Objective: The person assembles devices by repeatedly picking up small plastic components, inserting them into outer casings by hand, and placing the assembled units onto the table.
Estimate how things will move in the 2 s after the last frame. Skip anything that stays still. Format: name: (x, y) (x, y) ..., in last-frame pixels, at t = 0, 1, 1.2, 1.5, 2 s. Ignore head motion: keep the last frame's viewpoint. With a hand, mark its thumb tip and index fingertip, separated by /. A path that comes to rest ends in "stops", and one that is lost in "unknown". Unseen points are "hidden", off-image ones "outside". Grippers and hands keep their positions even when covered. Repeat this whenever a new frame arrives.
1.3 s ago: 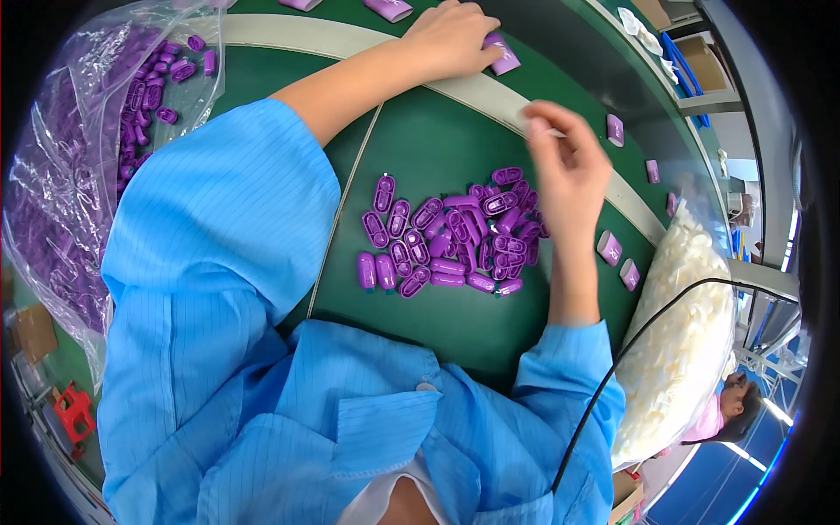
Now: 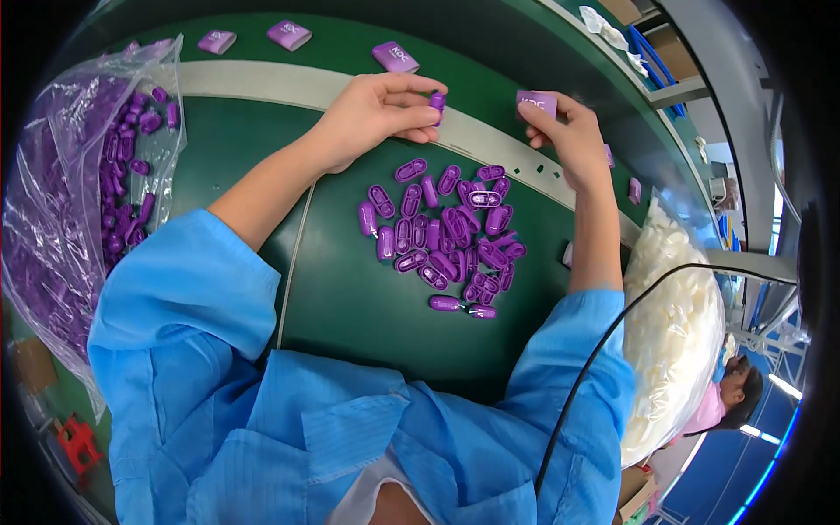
purple casing with white logo: (535, 104) (505, 131) (507, 133) (521, 124) (498, 131)
small purple plastic insert: (437, 105) (473, 144) (474, 147) (456, 114) (482, 105)
left hand: (435, 111)/(444, 93) (463, 155)/(475, 137) (469, 160)/(484, 137) (453, 133)/(460, 116) (476, 118)/(479, 104)
right hand: (527, 114)/(530, 108) (505, 138)/(493, 122) (509, 137)/(497, 121) (512, 131)/(512, 114) (496, 136)/(493, 119)

